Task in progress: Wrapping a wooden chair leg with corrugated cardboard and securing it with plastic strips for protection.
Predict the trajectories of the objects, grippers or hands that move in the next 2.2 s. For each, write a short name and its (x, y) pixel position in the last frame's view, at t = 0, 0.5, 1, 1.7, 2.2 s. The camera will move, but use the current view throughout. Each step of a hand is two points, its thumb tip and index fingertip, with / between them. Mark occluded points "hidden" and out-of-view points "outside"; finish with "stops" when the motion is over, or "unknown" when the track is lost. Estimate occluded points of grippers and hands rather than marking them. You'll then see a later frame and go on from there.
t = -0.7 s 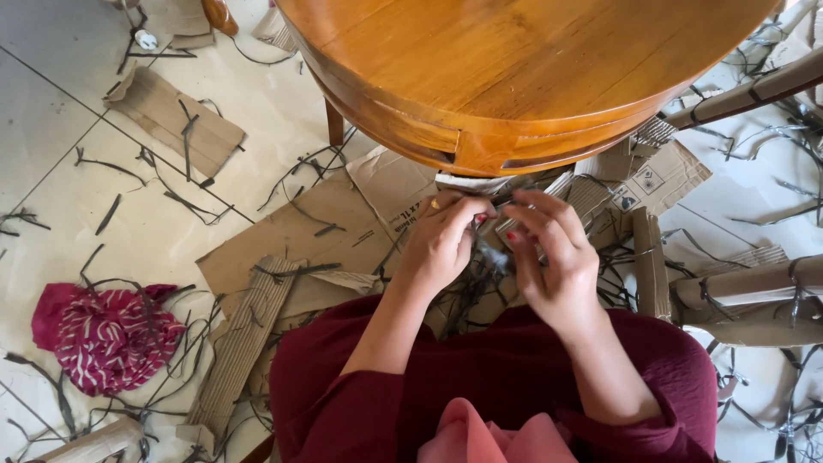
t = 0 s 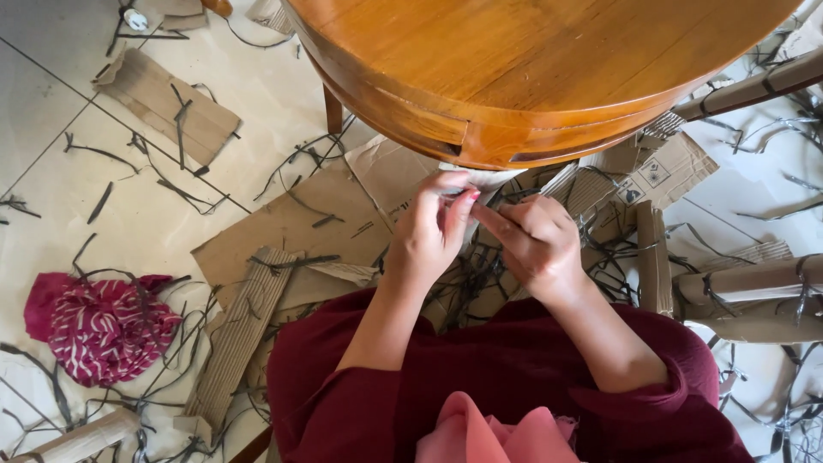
black plastic strip: (471, 206) (470, 213) (455, 209) (456, 215) (456, 204)
left hand: (475, 194)/(469, 169) (453, 206)/(446, 213) (458, 224)/(464, 234) (385, 205)/(388, 208) (410, 200)/(405, 192)
right hand: (507, 213)/(477, 208) (496, 208)/(488, 214) (489, 212)/(482, 215) (513, 191)/(501, 199) (528, 176)/(526, 169)

